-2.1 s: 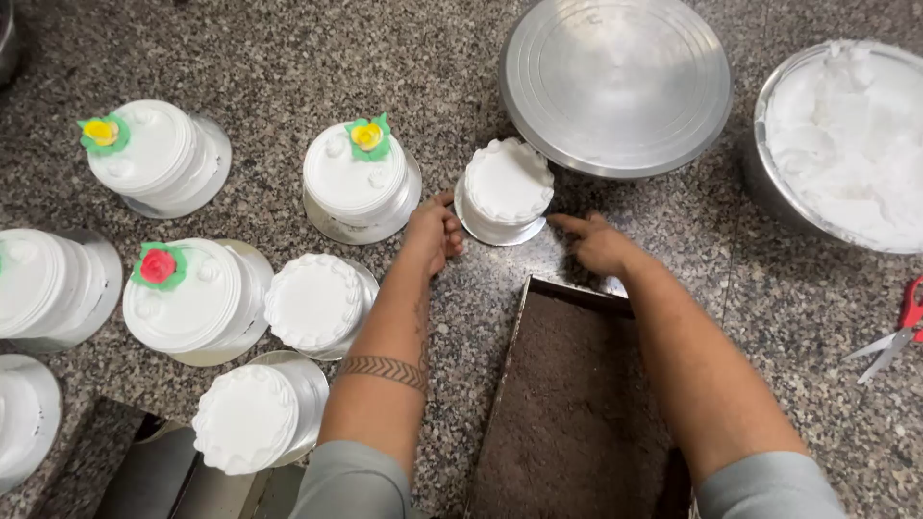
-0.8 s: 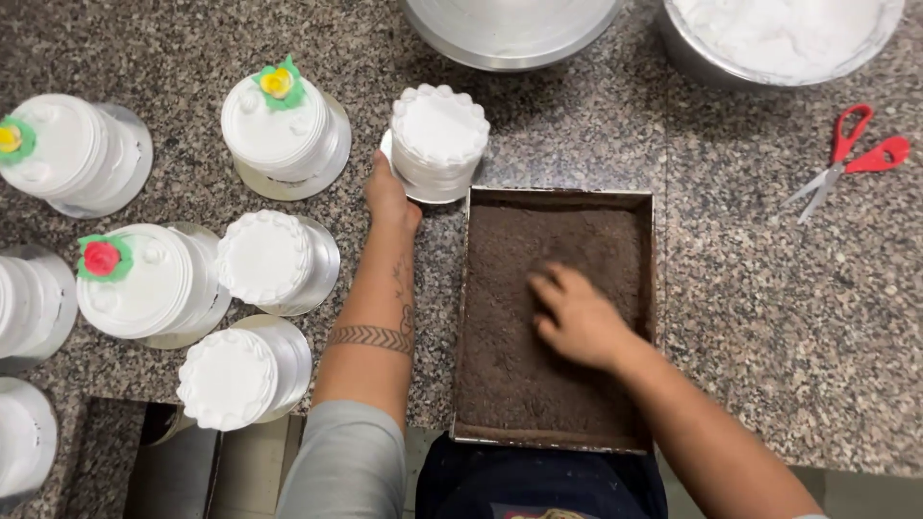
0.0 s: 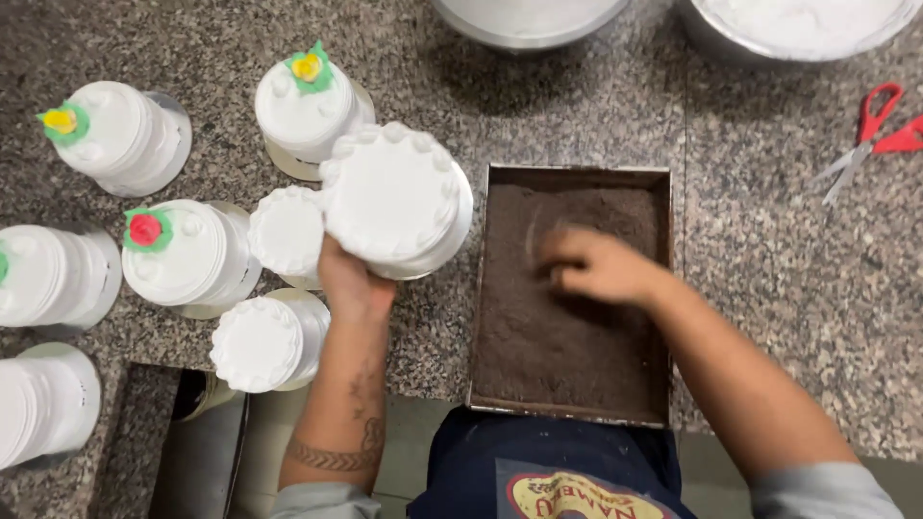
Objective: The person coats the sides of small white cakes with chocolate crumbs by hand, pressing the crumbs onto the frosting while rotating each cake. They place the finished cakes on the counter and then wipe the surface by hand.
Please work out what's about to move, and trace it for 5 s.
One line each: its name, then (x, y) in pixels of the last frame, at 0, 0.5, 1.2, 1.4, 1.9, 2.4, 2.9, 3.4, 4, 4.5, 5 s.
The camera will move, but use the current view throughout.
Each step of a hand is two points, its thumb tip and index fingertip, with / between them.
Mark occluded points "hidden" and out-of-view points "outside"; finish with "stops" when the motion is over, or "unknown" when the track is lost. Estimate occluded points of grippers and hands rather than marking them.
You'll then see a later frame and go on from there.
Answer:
small white frosted cake with piped border on a round board: (394, 199) (377, 280) (424, 292) (436, 290) (470, 287) (521, 300) (540, 315) (537, 294) (522, 272) (484, 245) (492, 259)
left hand: (334, 217)/(355, 187) (322, 294)/(341, 259) (365, 296)/(386, 267) (377, 294)/(399, 267) (413, 282)/(439, 258) (466, 276)/(496, 260) (477, 260)/(520, 265) (507, 225)/(540, 243) (455, 223)/(494, 222) (430, 237)/(463, 216) (444, 259)/(467, 235)
right hand: (556, 285)/(535, 255) (587, 305)/(567, 257) (545, 364)/(532, 312) (578, 351)/(575, 294) (584, 353)/(575, 326) (675, 230)/(632, 231) (661, 258)/(582, 236) (602, 244)/(573, 250) (635, 263)/(609, 230) (558, 399)/(531, 346) (676, 247)/(649, 252)

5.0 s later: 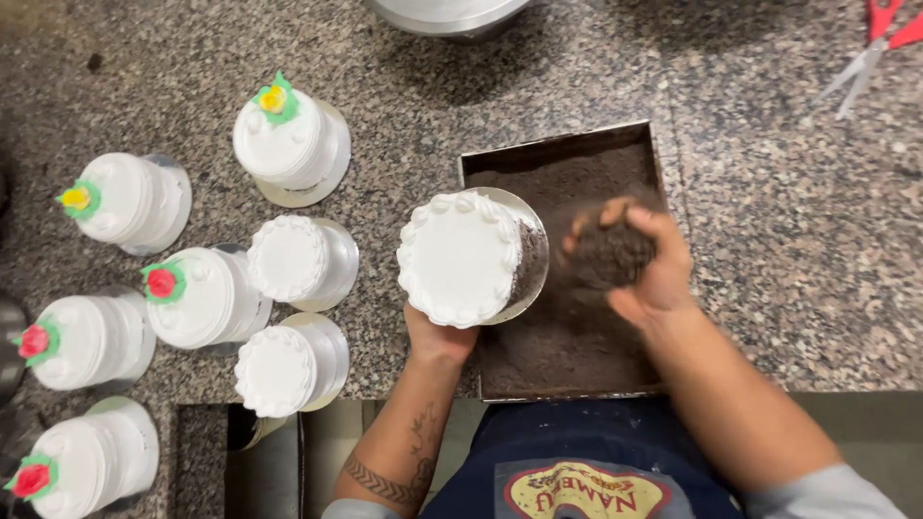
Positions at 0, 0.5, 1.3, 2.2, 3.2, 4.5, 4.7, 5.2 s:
small white frosted cake with piped border on a round board: (470, 257) (512, 255) (511, 279) (484, 281) (524, 309) (493, 242) (467, 231) (463, 249)
left hand: (424, 265)/(446, 237) (459, 262)/(488, 240) (440, 224)/(482, 231) (433, 238)/(473, 240) (484, 238)/(518, 259) (418, 219)/(462, 208) (415, 231)/(442, 208) (409, 243)/(442, 219)
right hand: (638, 214)/(613, 223) (628, 205)/(582, 181) (633, 226)/(597, 189) (585, 317)/(578, 289) (628, 242)/(538, 238) (568, 271)/(564, 225) (561, 362)/(547, 306) (593, 261)/(582, 250)

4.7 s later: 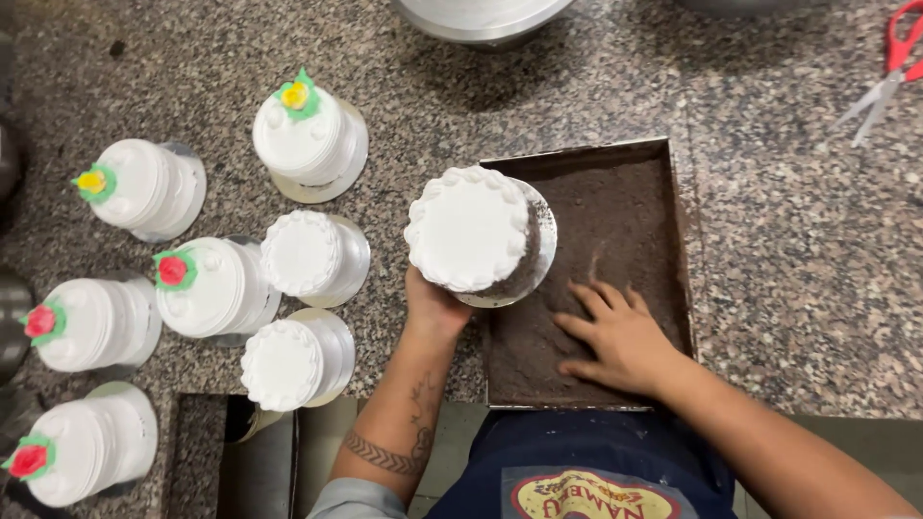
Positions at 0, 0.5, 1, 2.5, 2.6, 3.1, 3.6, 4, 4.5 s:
small white frosted cake with piped border on a round board: (477, 234) (472, 252) (519, 268) (540, 253) (542, 248) (508, 216) (501, 229) (526, 245) (534, 264)
left hand: (425, 231)/(453, 209) (419, 243)/(452, 220) (464, 253)/(498, 236) (446, 223)/(493, 215) (447, 224)/(492, 219) (427, 225)/(467, 209) (445, 243)/(469, 218) (468, 254)/(499, 233) (461, 245)/(511, 228)
right hand: (565, 370)/(554, 313) (604, 270)/(592, 257) (641, 224)/(604, 208) (632, 231)/(605, 203) (624, 227)/(604, 198) (576, 390)/(547, 343) (657, 239)/(635, 229) (657, 202)/(619, 183) (662, 216)/(596, 182)

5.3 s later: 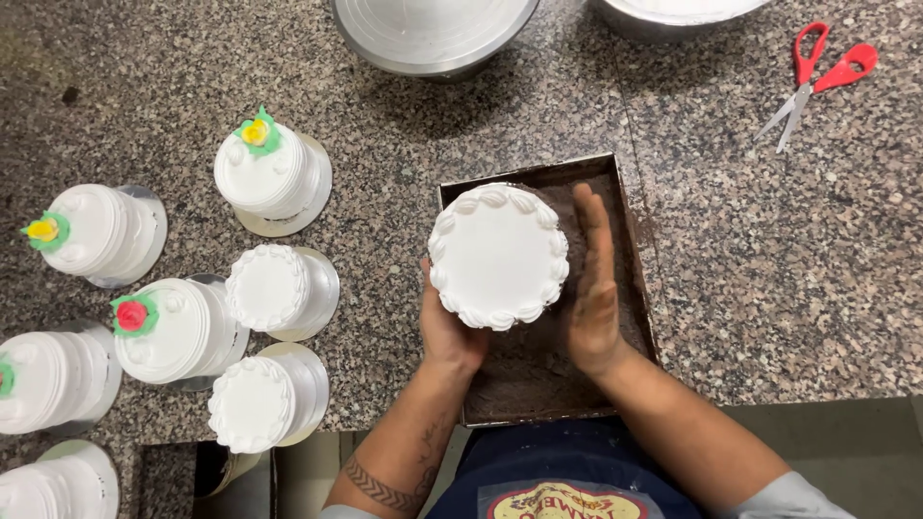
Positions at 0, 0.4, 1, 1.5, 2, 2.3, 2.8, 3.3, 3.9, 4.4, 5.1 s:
small white frosted cake with piped border on a round board: (498, 257) (475, 271) (457, 270) (467, 288) (491, 290) (495, 301) (503, 307) (508, 281) (493, 269) (453, 249) (482, 265)
left hand: (423, 263)/(468, 240) (392, 228)/(439, 230) (396, 233)/(437, 234) (409, 248)/(450, 248) (429, 253)/(471, 250) (437, 252)/(479, 257) (448, 248)/(485, 260) (461, 219)/(502, 231) (408, 228)/(457, 225) (392, 245)/(424, 223) (430, 270)/(461, 248)
right hand: (615, 284)/(596, 197) (608, 249)/(577, 211) (542, 364)/(538, 312) (606, 240)/(592, 223) (624, 233)/(567, 219) (620, 235)/(542, 216) (627, 268)/(534, 231) (562, 228)/(535, 232) (586, 238)/(563, 206) (539, 357)/(534, 306) (643, 208)/(609, 212)

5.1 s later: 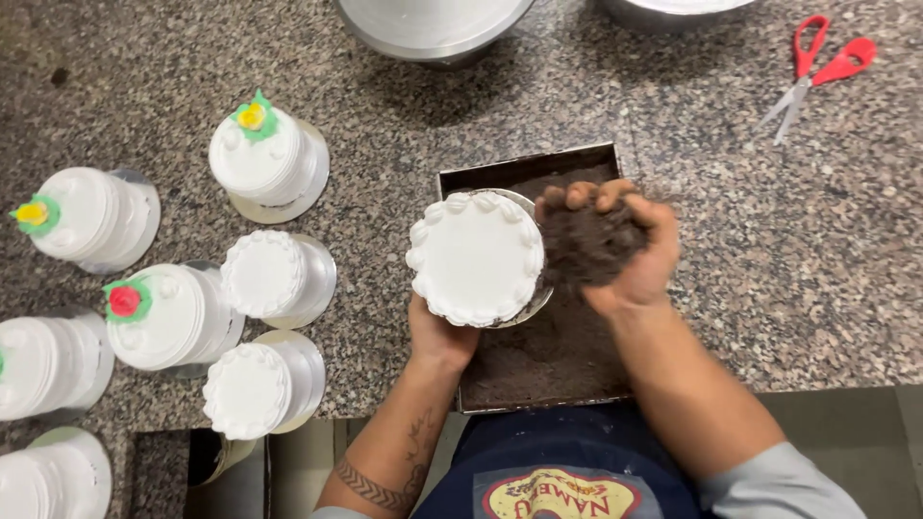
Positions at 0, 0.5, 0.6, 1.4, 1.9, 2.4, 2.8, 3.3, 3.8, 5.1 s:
small white frosted cake with piped border on a round board: (477, 258) (489, 259) (491, 259) (495, 269) (492, 277) (474, 270) (449, 273) (485, 303) (498, 294) (489, 297)
left hand: (426, 263)/(456, 241) (425, 261)/(461, 240) (420, 261)/(464, 239) (422, 253)/(472, 234) (408, 236)/(456, 236) (400, 224)/(444, 230) (404, 241)/(447, 247) (429, 243)/(472, 253) (434, 245)/(479, 250) (426, 224)/(458, 243)
right hand: (639, 199)/(605, 203) (606, 213)/(556, 190) (608, 211)/(557, 189) (619, 228)/(544, 187) (612, 237)/(589, 199) (535, 304)/(519, 257) (553, 366)/(539, 343) (615, 210)/(591, 217) (625, 222)/(575, 221) (606, 259)/(581, 220)

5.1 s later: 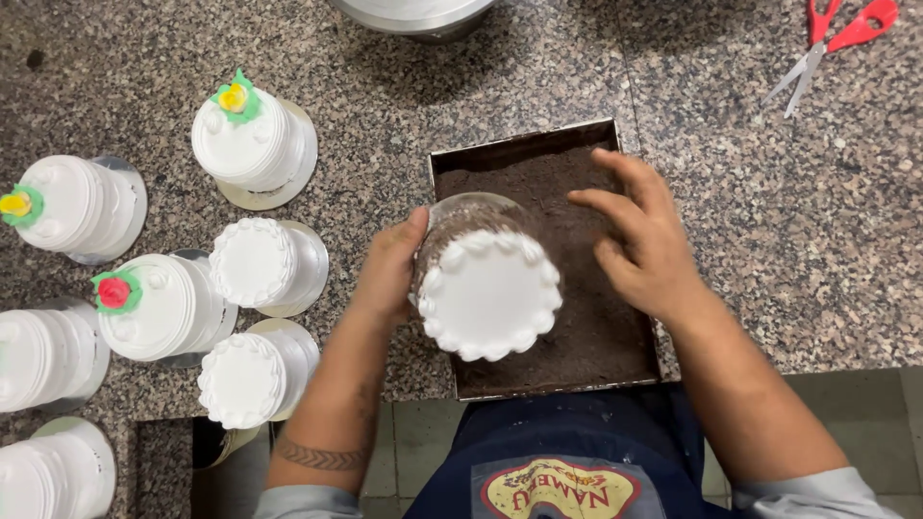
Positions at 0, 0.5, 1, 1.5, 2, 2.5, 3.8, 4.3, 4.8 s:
small white frosted cake with piped border on a round board: (486, 281) (474, 259) (456, 229) (479, 236) (482, 241) (477, 255) (475, 229) (510, 245) (761, 226)
left hand: (419, 207)/(454, 225) (405, 191)/(445, 210) (399, 224)/(428, 206) (400, 231)/(441, 205) (398, 227)/(450, 204) (387, 191)/(433, 204) (412, 222)/(445, 201) (449, 238)/(479, 211) (690, 203)/(716, 198)
right hand: (608, 240)/(582, 200) (554, 275)/(548, 230) (546, 309)/(541, 291) (639, 166)/(595, 150) (633, 186)/(562, 144) (583, 231)/(549, 193) (559, 286)/(576, 247) (672, 299)/(683, 265) (878, 364)/(876, 348)

